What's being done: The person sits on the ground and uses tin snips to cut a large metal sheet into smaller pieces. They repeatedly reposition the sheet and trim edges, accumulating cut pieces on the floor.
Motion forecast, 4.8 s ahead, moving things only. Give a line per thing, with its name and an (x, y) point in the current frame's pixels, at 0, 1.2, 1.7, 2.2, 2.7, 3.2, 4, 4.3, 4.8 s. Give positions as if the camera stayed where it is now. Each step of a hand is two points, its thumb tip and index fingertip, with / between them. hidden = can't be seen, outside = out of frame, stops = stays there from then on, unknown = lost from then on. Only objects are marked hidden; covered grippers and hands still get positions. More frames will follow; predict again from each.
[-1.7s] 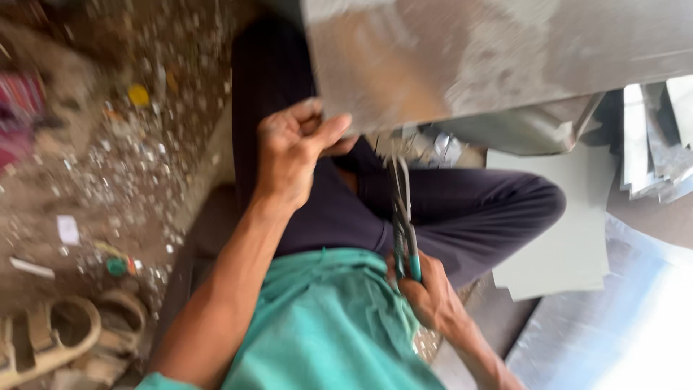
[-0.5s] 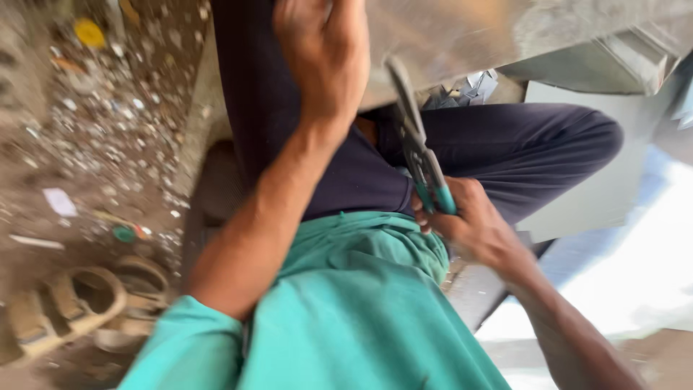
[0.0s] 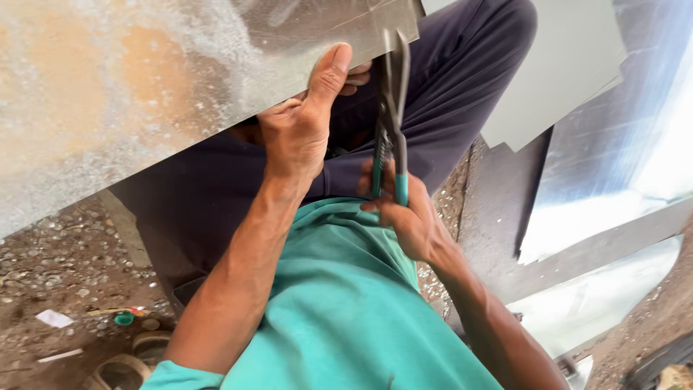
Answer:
tin snips with teal handles: (391, 128) (391, 128) (330, 160) (320, 156) (331, 155) (438, 164) (427, 145) (431, 168) (400, 176)
large metal sheet with white stains: (162, 81) (137, 40) (327, 2) (324, 8) (335, 11) (276, 18) outside outside outside
left hand: (344, 59)/(347, 46) (63, 97)/(103, 42) (210, 120)/(215, 112) (227, 120)/(230, 115) outside/(184, 62) (432, 85)/(431, 77) (445, 72)/(434, 56) (427, 95)/(403, 70) outside
right hand: (389, 212)/(367, 171) (417, 200)/(410, 198) (373, 247)/(328, 212) (360, 240)/(326, 213) (373, 231)/(355, 222) (414, 236)/(396, 193) (422, 205)/(418, 197) (428, 215)/(422, 206) (401, 234)/(394, 229)

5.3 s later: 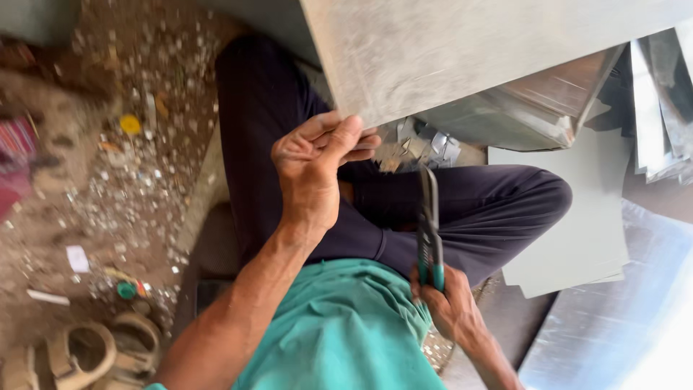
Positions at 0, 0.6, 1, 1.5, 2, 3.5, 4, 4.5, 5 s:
tin snips with teal handles: (429, 233) (398, 185) (400, 181) (448, 223) (450, 209) (380, 217) (393, 201) (397, 205) (430, 235)
large metal sheet with white stains: (476, 43) (477, 87) (469, 94) (307, 99) (289, 108) (458, 132) (461, 146) (457, 149) (341, 105)
left hand: (350, 131)/(355, 120) (351, 133)/(354, 128) (341, 105)/(345, 116) (428, 142)/(433, 144) (450, 157)/(452, 150) (341, 132)/(341, 134) (373, 146)/(370, 148) (371, 151)/(369, 154) (393, 125)/(391, 154)
right hand: (430, 292)/(413, 280) (412, 256)/(386, 219) (413, 234)/(403, 231) (426, 285)/(417, 245) (431, 270)/(422, 235) (394, 290)/(370, 256) (397, 271)/(373, 234) (401, 267)/(392, 262) (428, 290)/(409, 265)

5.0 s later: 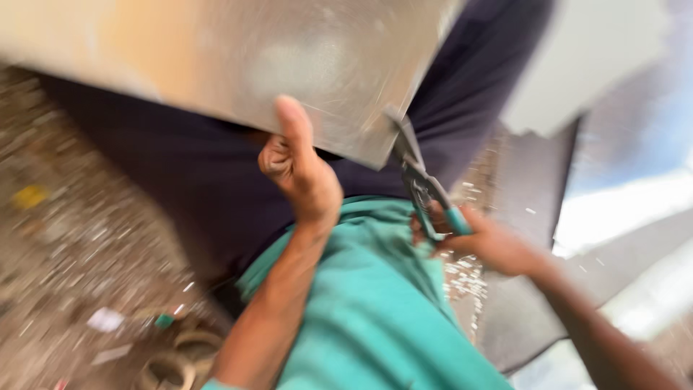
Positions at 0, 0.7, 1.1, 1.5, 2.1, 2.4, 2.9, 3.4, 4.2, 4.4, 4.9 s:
tin snips with teal handles: (420, 179) (448, 159) (432, 166) (470, 180) (432, 177) (431, 169) (421, 166) (416, 175) (289, 164) (300, 153) (384, 172)
large metal sheet with white stains: (260, 60) (208, 54) (200, 52) (168, 20) outside outside outside outside hidden hidden hidden
left hand: (291, 99)/(312, 133) (427, 114)/(424, 97) (435, 97)/(421, 85) (452, 124)/(439, 128) (291, 114)/(258, 61) outside outside outside/(10, 154) (166, 160)/(173, 143) (174, 162)/(181, 154) (181, 122)/(237, 156)
right hand: (441, 247)/(412, 222) (436, 235)/(419, 201) (444, 222)/(438, 210) (448, 237)/(439, 232) (435, 240)/(431, 228) (433, 239)/(429, 229) (429, 225)/(422, 222) (429, 238)/(422, 237) (341, 236)/(299, 204) (346, 223)/(336, 216) (419, 248)/(374, 211)

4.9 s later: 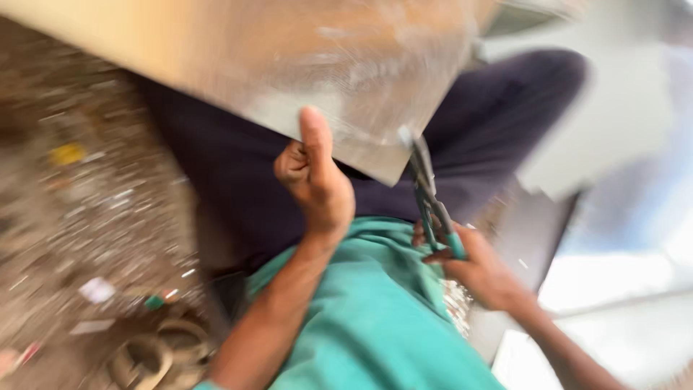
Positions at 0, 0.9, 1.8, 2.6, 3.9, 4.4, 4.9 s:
tin snips with teal handles: (429, 197) (458, 190) (452, 198) (424, 190) (460, 192) (462, 180) (488, 216)
large shiny metal sheet: (292, 60) (489, 81) (339, 173) (446, 75) (424, 87) (426, 88) (303, 102)
left hand: (306, 105)/(329, 146) (475, 139)/(474, 127) (62, 24)/(128, 15) (385, 142)/(386, 135) (473, 133)/(468, 122) (474, 132)/(472, 122) (499, 134)/(480, 127)
right hand: (446, 271)/(409, 230) (435, 253)/(425, 240) (435, 257)/(427, 250) (435, 272)/(407, 225) (441, 260)/(430, 220) (435, 249)/(426, 237) (470, 255)/(463, 249)

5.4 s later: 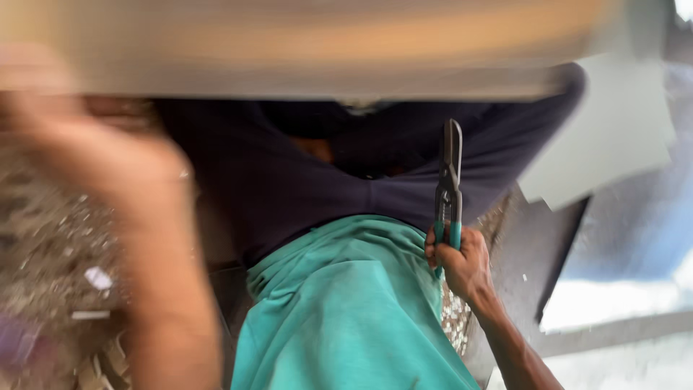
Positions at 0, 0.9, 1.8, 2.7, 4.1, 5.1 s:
tin snips with teal handles: (449, 186) (360, 164) (422, 197) (420, 167) (372, 175) (457, 178)
large shiny metal sheet: (314, 49) (407, 49) (275, 88) (257, 67) (410, 63) (318, 64)
left hand: (62, 92)/(122, 71) (295, 127)/(295, 119) (397, 125)/(394, 115) (407, 93)/(392, 90) (314, 145)/(315, 142) (467, 125)/(463, 112)
right hand: (440, 254)/(428, 247) (386, 247)/(360, 223) (418, 269)/(397, 227) (434, 220)/(438, 216) (391, 249)/(368, 229) (422, 248)/(419, 201)

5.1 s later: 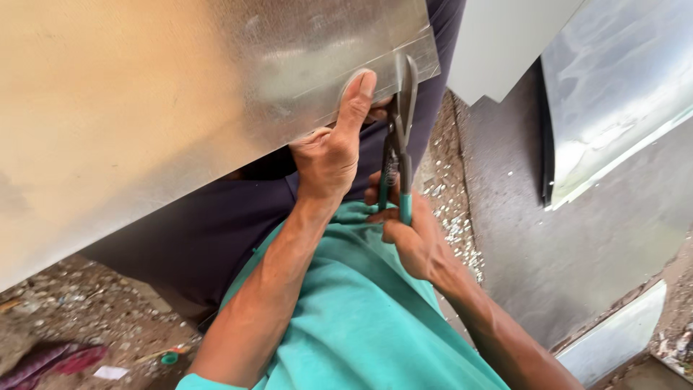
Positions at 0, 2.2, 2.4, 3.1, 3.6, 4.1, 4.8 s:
tin snips with teal handles: (398, 143) (365, 148) (378, 152) (253, 182) (235, 161) (265, 168) (335, 140)
large shiny metal sheet: (184, 97) outside outside hidden hidden hidden hidden
large shiny metal sheet: hidden hidden outside (41, 4) (76, 16) (58, 48) (98, 127)
right hand: (390, 232)/(373, 182) (393, 212)/(388, 205) (396, 211)/(392, 204) (319, 244)/(276, 222) (292, 224)/(269, 213) (324, 223)/(296, 211) (355, 220)/(331, 191)

